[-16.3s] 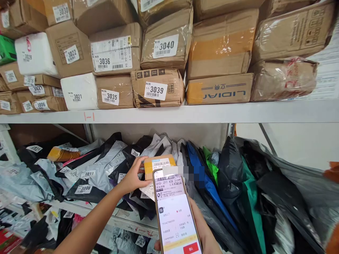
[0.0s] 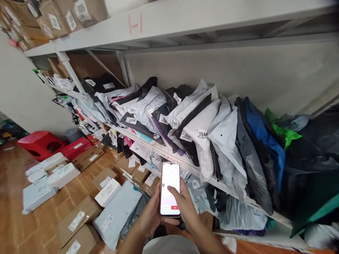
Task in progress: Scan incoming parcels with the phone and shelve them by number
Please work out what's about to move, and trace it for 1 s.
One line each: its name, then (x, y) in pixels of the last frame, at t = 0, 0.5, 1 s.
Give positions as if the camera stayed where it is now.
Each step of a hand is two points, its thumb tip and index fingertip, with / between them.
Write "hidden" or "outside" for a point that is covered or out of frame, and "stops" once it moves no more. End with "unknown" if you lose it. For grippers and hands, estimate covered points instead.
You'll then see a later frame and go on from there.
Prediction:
left hand: (159, 186)/(165, 178) (160, 185)/(169, 180) (166, 204)/(166, 177)
right hand: (168, 186)/(170, 176) (176, 194)/(171, 177) (182, 203)/(172, 178)

